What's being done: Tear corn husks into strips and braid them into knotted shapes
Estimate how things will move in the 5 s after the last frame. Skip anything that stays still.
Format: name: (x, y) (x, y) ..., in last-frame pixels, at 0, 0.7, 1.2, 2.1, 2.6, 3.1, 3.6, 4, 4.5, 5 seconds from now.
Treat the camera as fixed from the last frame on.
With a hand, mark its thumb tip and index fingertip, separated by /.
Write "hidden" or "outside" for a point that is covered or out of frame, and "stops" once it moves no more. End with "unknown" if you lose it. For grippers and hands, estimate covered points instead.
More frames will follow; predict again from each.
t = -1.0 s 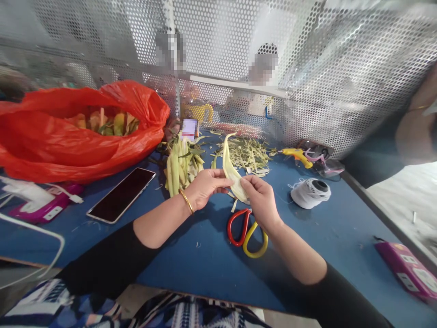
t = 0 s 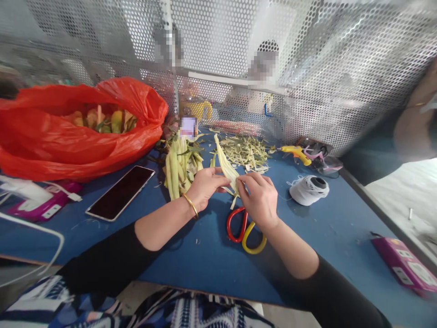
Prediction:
broad pale corn husk: (227, 169) (228, 168) (230, 170) (233, 176) (231, 173) (237, 172) (231, 167) (234, 170) (240, 176) (217, 165)
left hand: (234, 181)/(231, 173) (235, 185)/(235, 175) (235, 188)/(237, 179) (241, 180)/(232, 182) (238, 175)/(229, 176) (234, 184)/(231, 179) (231, 179)/(226, 175) (227, 176)/(227, 174) (233, 186)/(236, 181) (219, 167)/(221, 167)
right hand: (239, 179)/(236, 183) (236, 181)/(235, 186) (240, 180)/(236, 186) (240, 177)/(240, 184) (234, 182)/(237, 189) (242, 176)/(245, 177) (238, 183)/(235, 185) (241, 179)/(244, 175) (238, 176)/(243, 182) (229, 185)/(227, 185)

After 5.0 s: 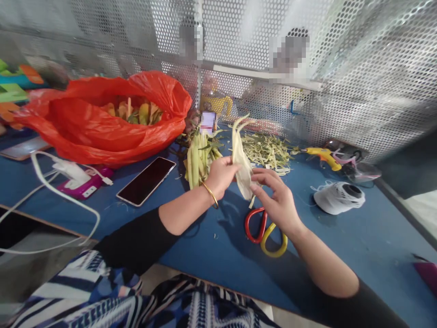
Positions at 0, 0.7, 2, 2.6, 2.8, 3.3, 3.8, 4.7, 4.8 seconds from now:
broad pale corn husk: (241, 164) (195, 127) (220, 161) stops
rolled green corn husk: hidden hidden (244, 156) (221, 141) (218, 140) hidden hidden (237, 162) (237, 162)
narrow corn husk strip: hidden hidden (257, 179) (261, 175) (279, 165) (252, 175) (254, 180) (262, 178) (255, 180)
left hand: (241, 166)/(244, 166) (194, 122)/(195, 124) (254, 181)/(256, 179) (228, 156)/(228, 155) (217, 155)/(218, 156) (259, 171)/(253, 179) (266, 177)/(251, 183) (250, 163)/(242, 172) (269, 183)/(253, 187)
right hand: (253, 185)/(249, 185) (224, 166)/(222, 165) (266, 178)/(267, 184) (269, 186)/(273, 192) (287, 178)/(285, 183) (259, 188)/(257, 190) (262, 189)/(260, 196) (271, 186)/(268, 192) (266, 190)/(263, 191)

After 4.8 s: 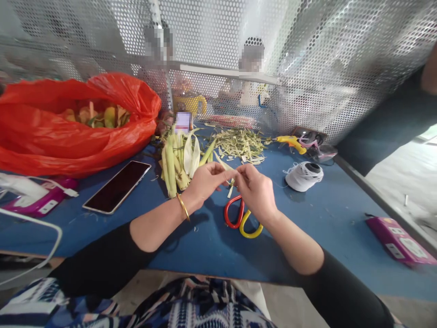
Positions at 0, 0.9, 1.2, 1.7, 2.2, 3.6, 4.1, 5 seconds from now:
narrow corn husk strip: (227, 168) (223, 167) (225, 167) (217, 177) (229, 163) (234, 167) (233, 167) (226, 163)
left hand: (238, 168)/(226, 175) (227, 169)/(221, 173) (228, 170)/(225, 173) (219, 157)/(220, 169) (233, 161)/(229, 174) (234, 173)/(231, 172) (235, 174)/(228, 173) (225, 175)/(225, 175)
right hand: (238, 175)/(236, 177) (232, 180)/(226, 181) (231, 183)/(224, 185) (223, 194)/(214, 193) (235, 180)/(222, 181) (233, 175)/(240, 172) (232, 174)/(239, 168) (233, 175)/(226, 178)

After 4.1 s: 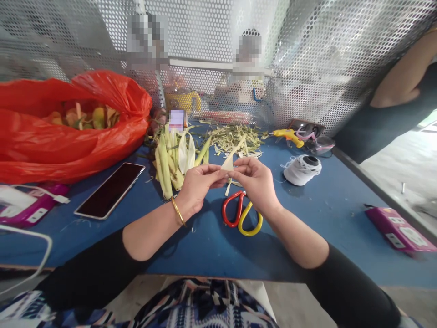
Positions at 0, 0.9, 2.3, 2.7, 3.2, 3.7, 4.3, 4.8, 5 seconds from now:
left hand: (231, 171)/(223, 170) (220, 172)/(221, 173) (229, 171)/(226, 172) (232, 170)/(229, 173) (231, 169)/(225, 178) (225, 170)/(221, 177) (228, 168)/(225, 174) (224, 171)/(221, 174) (224, 171)/(221, 174)
right hand: (228, 171)/(235, 165) (229, 173)/(221, 176) (230, 171)/(230, 176) (232, 171)/(238, 169) (230, 171)/(237, 167) (228, 173)/(219, 173) (228, 171)/(231, 175) (231, 173)/(219, 177) (229, 173)/(219, 177)

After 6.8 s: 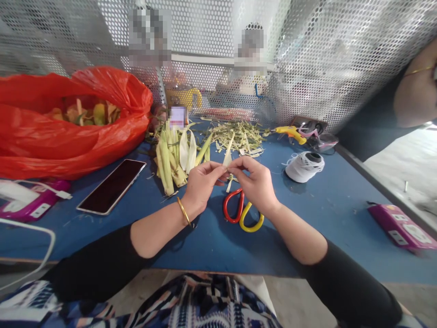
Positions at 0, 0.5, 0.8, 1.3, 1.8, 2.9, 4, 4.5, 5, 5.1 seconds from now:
right hand: (231, 168)/(230, 173) (232, 168)/(232, 171) (231, 168)/(227, 171) (233, 167)/(230, 172) (230, 169)/(227, 171) (230, 169)/(231, 172) (233, 167)/(237, 168) (231, 167)/(232, 173) (233, 167)/(237, 162) (232, 167)/(235, 162)

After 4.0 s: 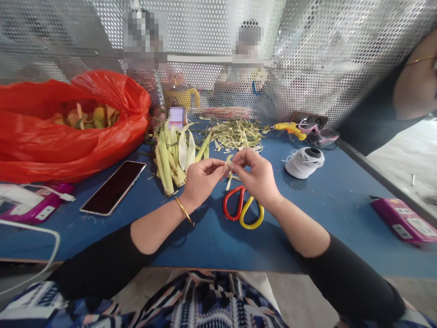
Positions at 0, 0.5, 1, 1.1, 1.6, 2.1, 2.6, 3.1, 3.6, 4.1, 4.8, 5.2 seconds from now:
narrow corn husk strip: (229, 162) (225, 162) (228, 165) (227, 161) (224, 165) (226, 164) (228, 166) (228, 166) (229, 169) (224, 165) (231, 169) (234, 170)
red and yellow scissors: (243, 203) (243, 203) (243, 203) (243, 203) (243, 203) (243, 203) (243, 203) (243, 203) (243, 203) (243, 203) (271, 202) (281, 221)
right hand: (231, 165)/(235, 166) (229, 165)/(230, 171) (231, 165)/(235, 160) (230, 165)/(233, 160) (229, 168)/(230, 171) (230, 166)/(230, 164) (230, 165)/(233, 168) (229, 167)/(228, 167) (231, 166)/(232, 169) (238, 168)/(239, 166) (276, 212)/(273, 197) (266, 228)/(266, 203)

